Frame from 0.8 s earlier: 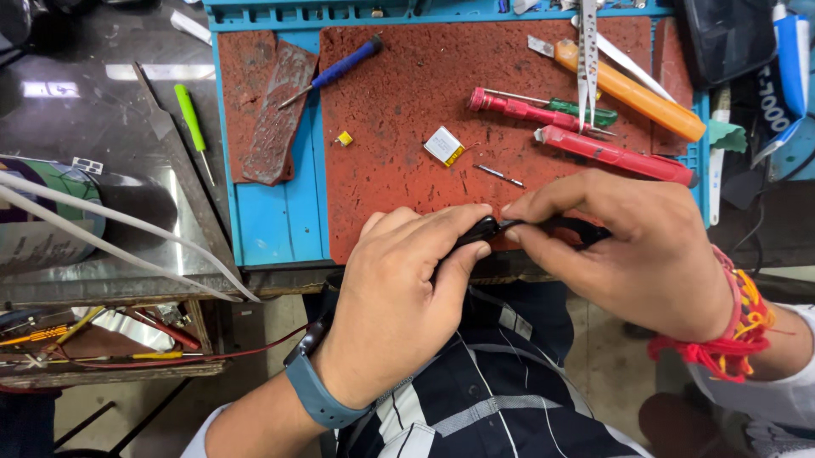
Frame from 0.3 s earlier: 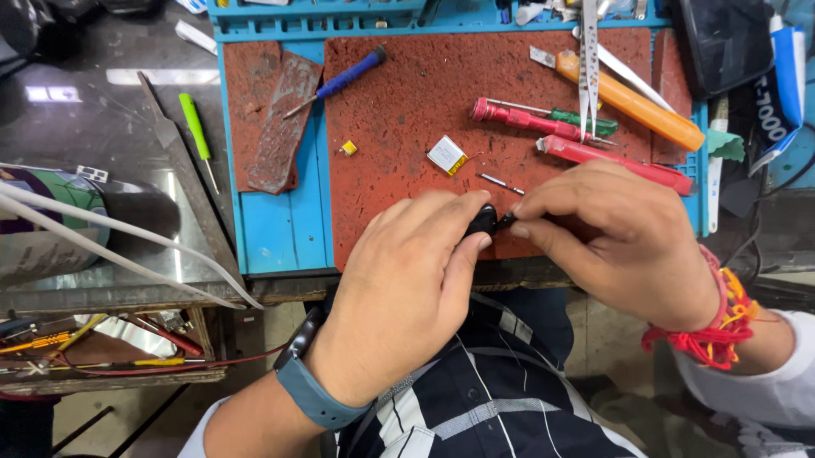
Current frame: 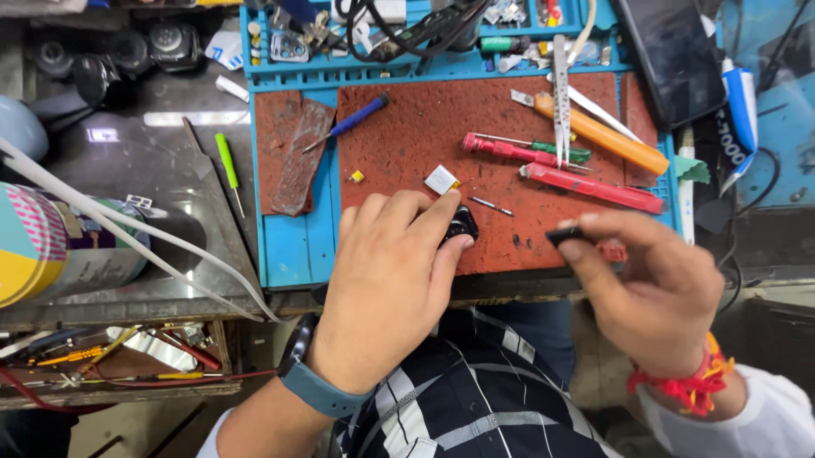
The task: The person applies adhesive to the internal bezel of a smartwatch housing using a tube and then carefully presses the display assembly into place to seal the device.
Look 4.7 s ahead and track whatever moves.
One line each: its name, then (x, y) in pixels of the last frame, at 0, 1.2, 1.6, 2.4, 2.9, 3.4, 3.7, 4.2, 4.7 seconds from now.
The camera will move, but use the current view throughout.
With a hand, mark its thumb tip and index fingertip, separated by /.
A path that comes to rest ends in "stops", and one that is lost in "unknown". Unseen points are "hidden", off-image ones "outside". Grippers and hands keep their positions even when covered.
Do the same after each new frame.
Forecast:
black smartwatch with one strap: (461, 224) (439, 233) stops
short black watch strap: (570, 235) (492, 330) (483, 341) (502, 343) (506, 335) (511, 347) (514, 338) (506, 302) (515, 272)
perforated metal tweezers: (560, 99) (560, 99) (560, 99) (560, 99) (560, 99) (560, 99) (560, 99) (711, 76) (643, 304)
left hand: (463, 243)/(458, 194) (483, 340)/(479, 328) (472, 335)/(471, 322) (497, 345)/(496, 331) (499, 347)/(495, 331) (498, 345)/(498, 335) (492, 333)/(493, 322) (480, 305)/(480, 289) (487, 270)/(488, 261)
right hand: (573, 248)/(586, 219) (500, 330)/(499, 321) (502, 341)/(493, 329) (513, 332)/(514, 319) (514, 330)/(515, 317) (560, 287)/(550, 282) (553, 124)/(577, 101) (617, 141)/(683, 48) (577, 290)/(614, 259)

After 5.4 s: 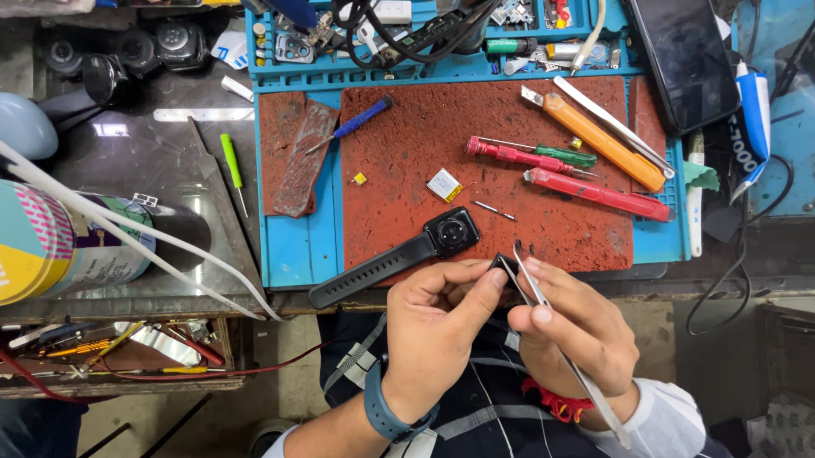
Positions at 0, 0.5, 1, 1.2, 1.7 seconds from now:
short black watch strap: (512, 275) (523, 283) (519, 291) stops
perforated metal tweezers: (569, 354) (615, 329) (707, 264) (553, 296) (541, 282)
left hand: (493, 283)/(493, 267) (497, 285)/(498, 265) (502, 289)/(501, 278) (506, 301)/(506, 288) (514, 308)/(507, 290)
right hand: (510, 318)/(539, 303) (553, 300)/(579, 283) (651, 262)/(615, 262) (534, 292)/(536, 265) (532, 285)/(525, 262)

